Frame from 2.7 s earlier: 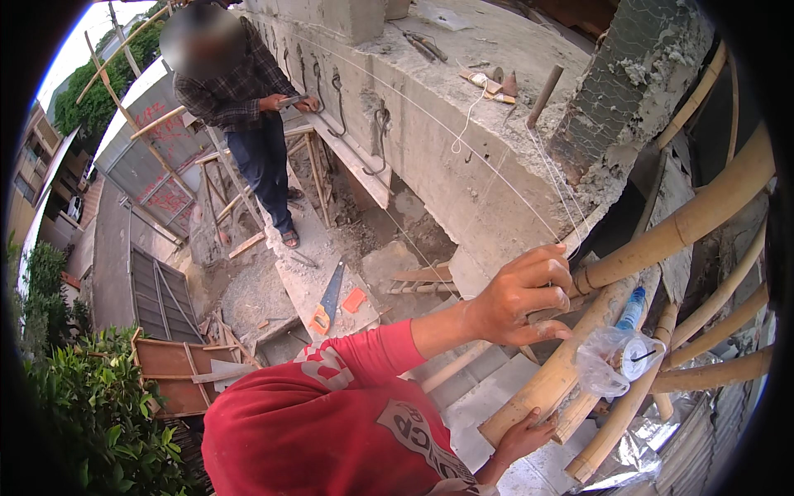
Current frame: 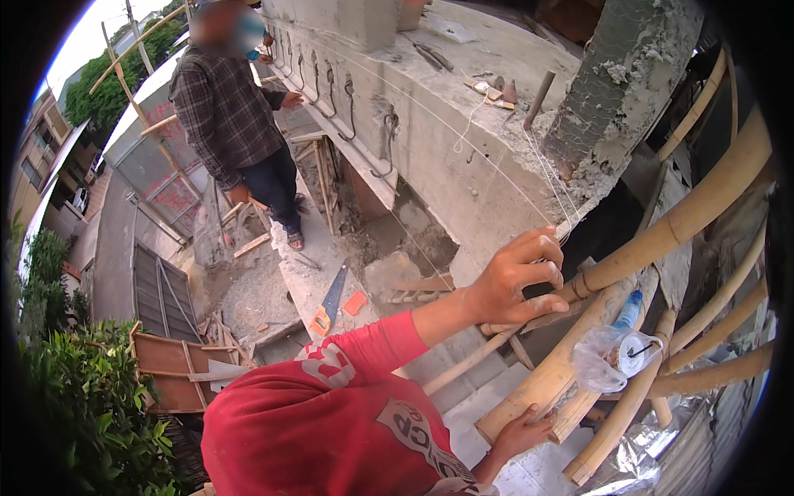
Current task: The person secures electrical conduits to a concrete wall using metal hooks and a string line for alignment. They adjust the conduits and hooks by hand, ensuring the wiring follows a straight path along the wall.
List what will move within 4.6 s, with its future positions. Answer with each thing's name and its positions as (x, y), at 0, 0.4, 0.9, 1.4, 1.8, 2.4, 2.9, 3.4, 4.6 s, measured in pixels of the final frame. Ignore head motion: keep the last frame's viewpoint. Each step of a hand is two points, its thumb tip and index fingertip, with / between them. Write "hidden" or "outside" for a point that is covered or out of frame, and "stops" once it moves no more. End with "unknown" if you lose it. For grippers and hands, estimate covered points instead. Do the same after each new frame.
left hand: (564, 312)/(551, 289) (564, 301)/(552, 278) (566, 294)/(552, 273) (569, 290)/(547, 267) (569, 288)/(548, 267) (569, 289)/(547, 267) (562, 301)/(547, 282) (490, 249)/(495, 217) (390, 116)/(384, 126)
right hand: (537, 406)/(554, 410) (534, 400)/(553, 406) (533, 399)/(554, 403) (531, 397)/(553, 401) (531, 397)/(552, 401) (532, 397)/(553, 401) (540, 402)/(558, 407) (565, 435)/(574, 440) (567, 261)/(575, 261)

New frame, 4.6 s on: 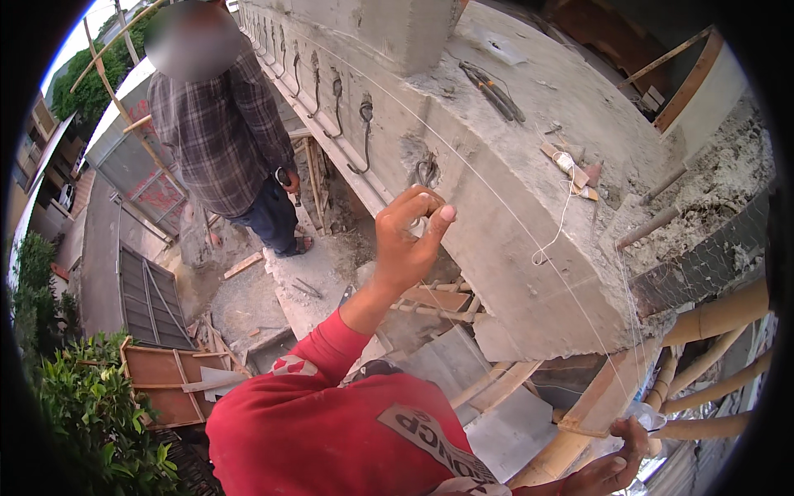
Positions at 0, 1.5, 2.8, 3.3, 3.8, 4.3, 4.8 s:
thin metal tie wire: hidden hidden hidden hidden hidden (520, 70) (537, 52)
left hand: (456, 211)/(443, 219) (456, 310)/(443, 311) (463, 317)/(450, 320) (463, 320)/(450, 322) (448, 224)/(440, 236) (402, 292)/(394, 294) (297, 278)/(298, 288)
right hand: (628, 460)/(628, 423) (612, 453)/(621, 420) (610, 443)/(616, 417) (609, 442)/(621, 416) (556, 371)/(594, 334) (529, 73)/(536, 74) (550, 58)/(551, 68)

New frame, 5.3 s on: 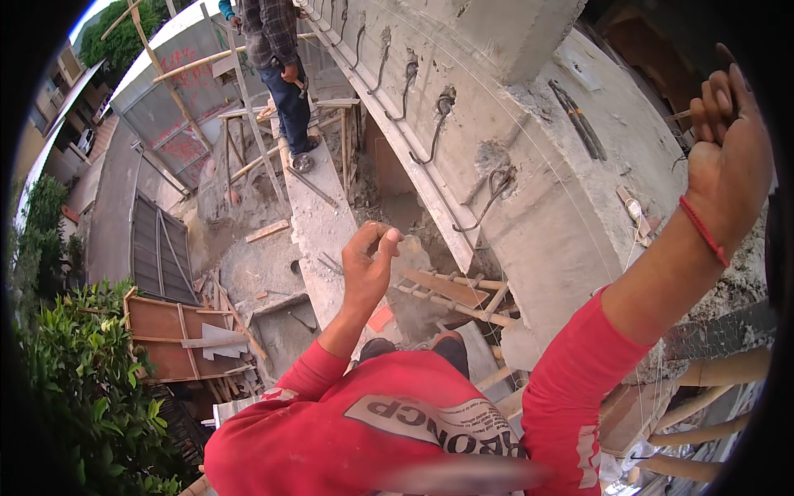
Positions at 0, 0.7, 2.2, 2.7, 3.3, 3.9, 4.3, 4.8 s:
thin metal tie wire: (529, 143) (325, 264) (400, 184) (410, 158) (361, 116) (357, 113) (369, 122) (371, 126)
left hand: (390, 230)/(394, 238) (245, 245)/(253, 233) (382, 154)/(387, 157) (405, 126)/(411, 133) (358, 99)/(364, 105) (358, 94)/(363, 103) (368, 86)/(363, 84) (363, 84)/(364, 87)

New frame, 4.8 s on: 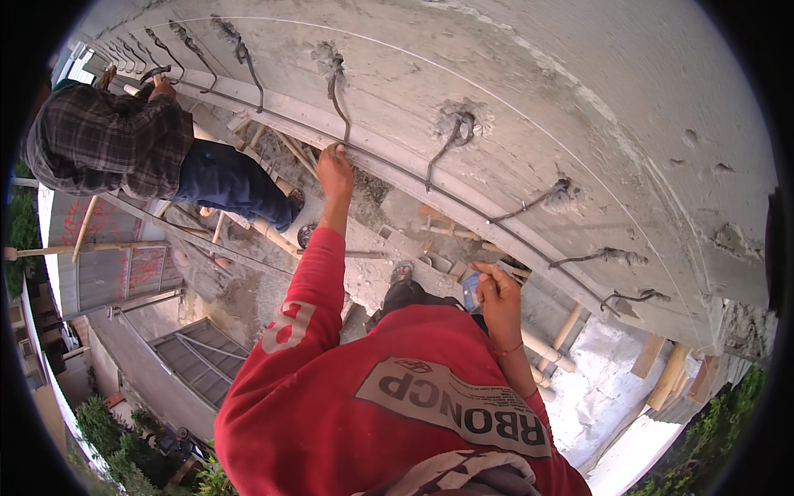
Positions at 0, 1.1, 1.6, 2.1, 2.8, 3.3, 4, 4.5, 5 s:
thin metal tie wire: (466, 263) (482, 264) (486, 269) (469, 275) (457, 287) (454, 282) (455, 273) (405, 171) (368, 152)
right hand: (482, 275)/(473, 266) (494, 281)/(485, 271) (497, 286)/(489, 276) (483, 288)/(475, 280) (471, 295)/(464, 287) (468, 294)/(461, 284) (471, 288)/(464, 277) (423, 183)/(414, 175) (392, 155)/(389, 155)

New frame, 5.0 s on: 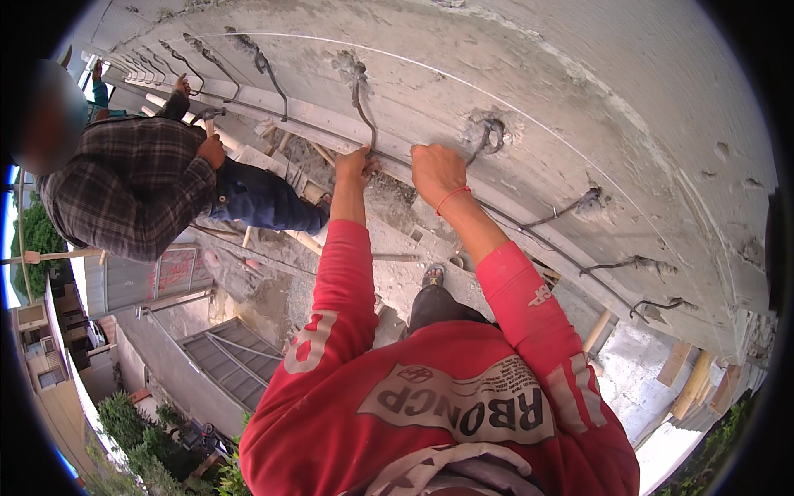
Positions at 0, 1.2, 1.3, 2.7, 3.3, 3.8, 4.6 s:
thin metal tie wire: (397, 159) (390, 157) (389, 156) (382, 150) (376, 149) (373, 151) (364, 151)
left hand: (368, 143)/(366, 146) (371, 146)/(370, 150) (371, 144)/(370, 148) (372, 145)/(370, 146) (369, 162)/(361, 148) stops
right hand: (422, 162)/(418, 162) (407, 155)/(408, 156) (408, 155)/(409, 155) (396, 148)/(395, 147) (398, 152)/(396, 147) (394, 151)/(392, 146) (372, 157)/(369, 150)

